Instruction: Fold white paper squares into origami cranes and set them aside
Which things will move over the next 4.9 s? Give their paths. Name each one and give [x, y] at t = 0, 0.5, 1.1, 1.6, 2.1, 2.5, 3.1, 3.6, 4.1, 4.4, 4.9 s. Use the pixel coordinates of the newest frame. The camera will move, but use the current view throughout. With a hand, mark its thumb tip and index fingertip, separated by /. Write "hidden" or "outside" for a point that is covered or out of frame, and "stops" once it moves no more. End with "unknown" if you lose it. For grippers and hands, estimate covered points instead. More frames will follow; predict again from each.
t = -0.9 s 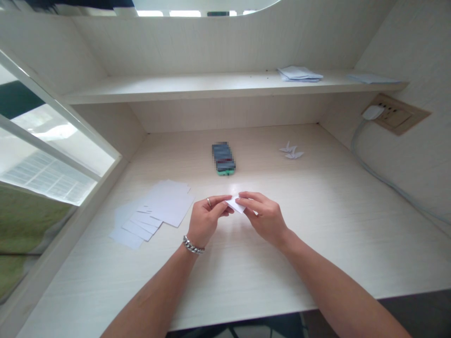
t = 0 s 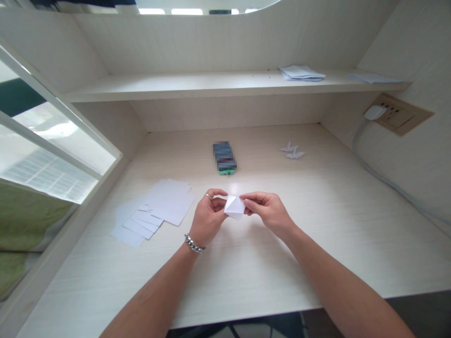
left hand: [237, 210]/[228, 195] [238, 210]/[235, 206] [237, 205]/[239, 205] [230, 205]/[228, 198] [236, 209]/[235, 197] [232, 207]/[234, 196] [237, 204]/[236, 198] [239, 206]/[240, 201] [238, 208]/[241, 200] [236, 209]/[238, 201] [240, 210]/[239, 197]
right hand: [243, 202]/[239, 199] [240, 208]/[236, 204] [243, 206]/[241, 205] [232, 216]/[234, 199] [243, 207]/[234, 202] [237, 212]/[232, 200] [238, 206]/[233, 203] [238, 211]/[236, 204] [238, 213]/[237, 206] [237, 212]/[236, 207] [238, 205]/[237, 204]

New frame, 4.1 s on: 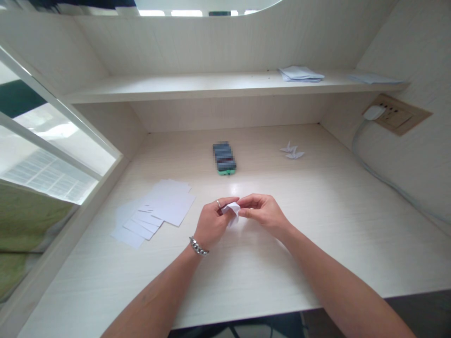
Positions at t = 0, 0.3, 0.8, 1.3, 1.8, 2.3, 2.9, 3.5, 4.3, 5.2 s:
white origami paper: [233, 210] [232, 209] [233, 207] [233, 206] [233, 206] [230, 204] [224, 200] [221, 198] [229, 200] [235, 207]
left hand: [239, 208]/[241, 201] [236, 209]/[239, 201] [240, 210]/[239, 197] [239, 209]/[235, 196] [240, 211]/[235, 198] [239, 206]/[231, 195] [236, 203]/[223, 190] [230, 200]/[219, 188] [235, 201]/[228, 190] [237, 210]/[238, 196]
right hand: [238, 214]/[237, 206] [237, 213]/[236, 207] [238, 206]/[238, 204] [240, 203]/[238, 200] [240, 203]/[238, 201] [238, 203]/[240, 200] [231, 215]/[231, 218] [230, 219]/[229, 219] [239, 202]/[240, 199] [242, 206]/[241, 200]

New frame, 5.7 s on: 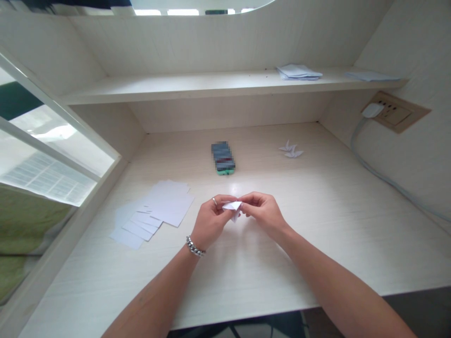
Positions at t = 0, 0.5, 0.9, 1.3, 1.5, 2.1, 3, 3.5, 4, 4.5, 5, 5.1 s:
white origami paper: [233, 207] [232, 211] [232, 211] [236, 216] [237, 216] [233, 208] [241, 204] [237, 205] [236, 206] [240, 215] [241, 219] [241, 219]
left hand: [240, 208]/[238, 203] [239, 203]/[235, 210] [239, 203]/[235, 213] [245, 212]/[238, 221] [245, 213]/[238, 222] [238, 204]/[235, 204] [237, 204]/[236, 202] [237, 203]/[232, 205] [239, 205]/[234, 206] [243, 210]/[237, 216] [245, 214]/[238, 220] [245, 212]/[241, 219]
right hand: [237, 206]/[236, 204] [236, 208]/[235, 211] [236, 205]/[241, 211] [239, 202]/[237, 205] [239, 200]/[238, 203] [238, 206]/[237, 205] [239, 203]/[238, 206] [239, 200]/[236, 209] [238, 201]/[233, 210] [237, 206]/[237, 211] stops

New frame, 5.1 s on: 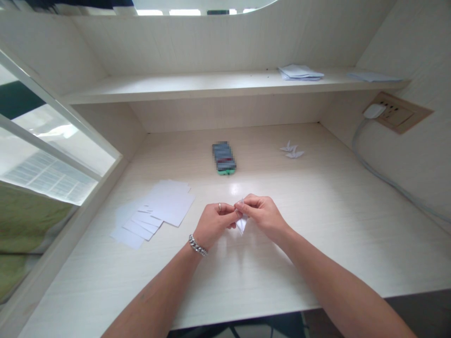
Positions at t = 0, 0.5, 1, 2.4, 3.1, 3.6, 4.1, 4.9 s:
white origami paper: [242, 219] [241, 220] [241, 220] [240, 220] [237, 206] [238, 204] [239, 203] [242, 200]
left hand: [245, 213]/[241, 219] [246, 213]/[239, 221] [244, 211]/[239, 223] [244, 213]/[242, 220] [239, 205]/[237, 204] [238, 204]/[235, 199] [242, 208]/[235, 198] [242, 207]/[234, 197]
right hand: [237, 205]/[238, 214] [237, 205]/[236, 211] [238, 205]/[237, 210] [239, 202]/[237, 208] [239, 205]/[237, 207] [239, 204]/[237, 205] [240, 200]/[240, 201] [243, 196]/[243, 196]

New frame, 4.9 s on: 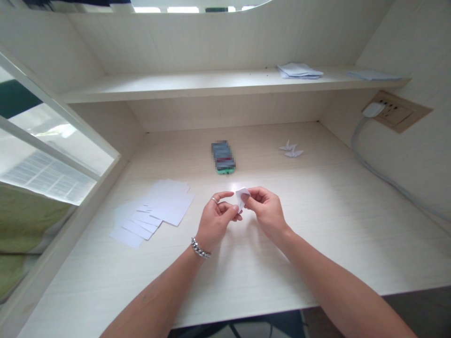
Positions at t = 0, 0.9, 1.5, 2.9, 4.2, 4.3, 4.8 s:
white origami paper: [242, 199] [242, 198] [243, 197] [240, 200] [234, 210] [235, 209] [236, 198]
left hand: [242, 206]/[233, 196] [242, 205]/[234, 196] [240, 206]/[235, 197] [248, 212]/[243, 220] [232, 205]/[234, 202] [234, 205]/[233, 202] [239, 205]/[237, 208]
right hand: [242, 195]/[243, 195] [244, 194]/[244, 194] [244, 193]/[245, 193] [240, 198]/[242, 199] [240, 205]/[235, 203] [239, 207]/[236, 203] [240, 202]/[244, 194]

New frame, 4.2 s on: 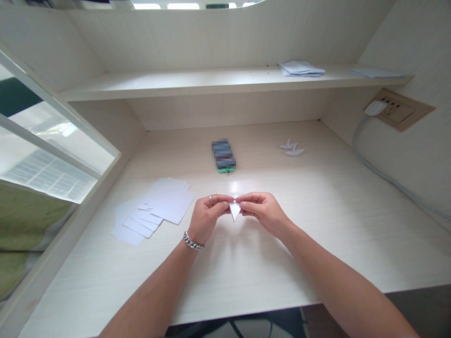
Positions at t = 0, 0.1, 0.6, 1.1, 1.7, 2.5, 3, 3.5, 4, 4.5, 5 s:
white origami paper: [235, 208] [235, 208] [237, 196] [236, 201] [237, 205] [238, 206] [235, 209] [236, 203] [236, 207] stops
left hand: [232, 204]/[234, 201] [235, 204]/[234, 200] [240, 203]/[238, 206] [235, 204]/[236, 205] [233, 205]/[234, 207] [234, 204]/[233, 205] [232, 204]/[231, 209] [233, 202]/[231, 202] [232, 204]/[233, 206] stops
right hand: [240, 204]/[235, 202] [239, 206]/[236, 202] [240, 200]/[244, 193] [237, 203]/[238, 204] [238, 203]/[237, 206] [239, 203]/[238, 206] [238, 205]/[237, 209] [241, 198]/[243, 203] [237, 202]/[237, 204] stops

